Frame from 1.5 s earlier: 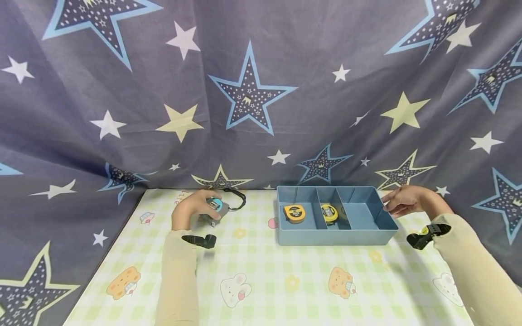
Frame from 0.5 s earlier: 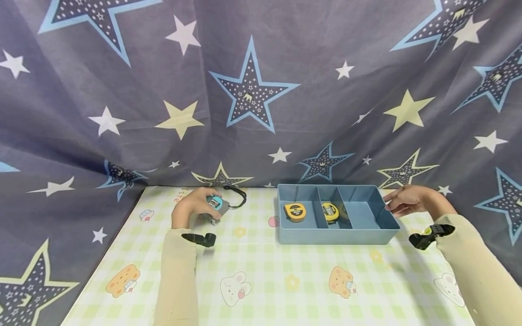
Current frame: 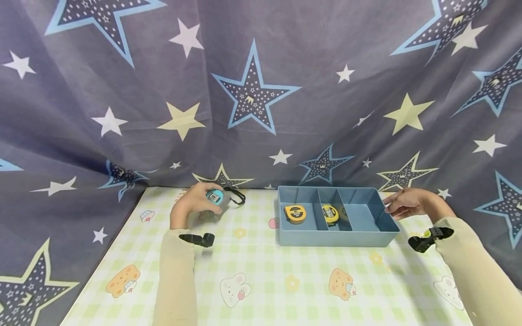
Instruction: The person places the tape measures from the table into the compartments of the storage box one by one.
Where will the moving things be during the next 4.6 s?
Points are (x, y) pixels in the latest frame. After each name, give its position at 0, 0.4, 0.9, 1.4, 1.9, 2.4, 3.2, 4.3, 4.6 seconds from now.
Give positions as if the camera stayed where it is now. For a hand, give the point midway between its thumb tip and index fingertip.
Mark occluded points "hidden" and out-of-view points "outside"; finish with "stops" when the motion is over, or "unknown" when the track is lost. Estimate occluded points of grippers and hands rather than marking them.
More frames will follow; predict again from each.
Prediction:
blue and gray tape measure: (217, 198) (223, 187) (230, 184) (233, 183) (240, 184) (251, 180) (274, 172) (312, 169) (323, 170)
left hand: (217, 198) (223, 186) (228, 183) (232, 182) (239, 183) (250, 180) (272, 175) (306, 174) (316, 173)

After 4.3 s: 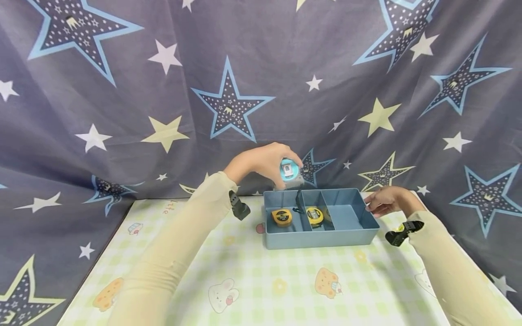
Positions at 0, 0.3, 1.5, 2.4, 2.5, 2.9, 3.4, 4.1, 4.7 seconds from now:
blue and gray tape measure: (290, 172) (301, 173) (336, 171) (345, 177) (345, 179) (345, 183) (345, 190) (345, 194) (345, 196)
left hand: (285, 177) (295, 176) (330, 174) (340, 178) (340, 179) (340, 184) (340, 193) stops

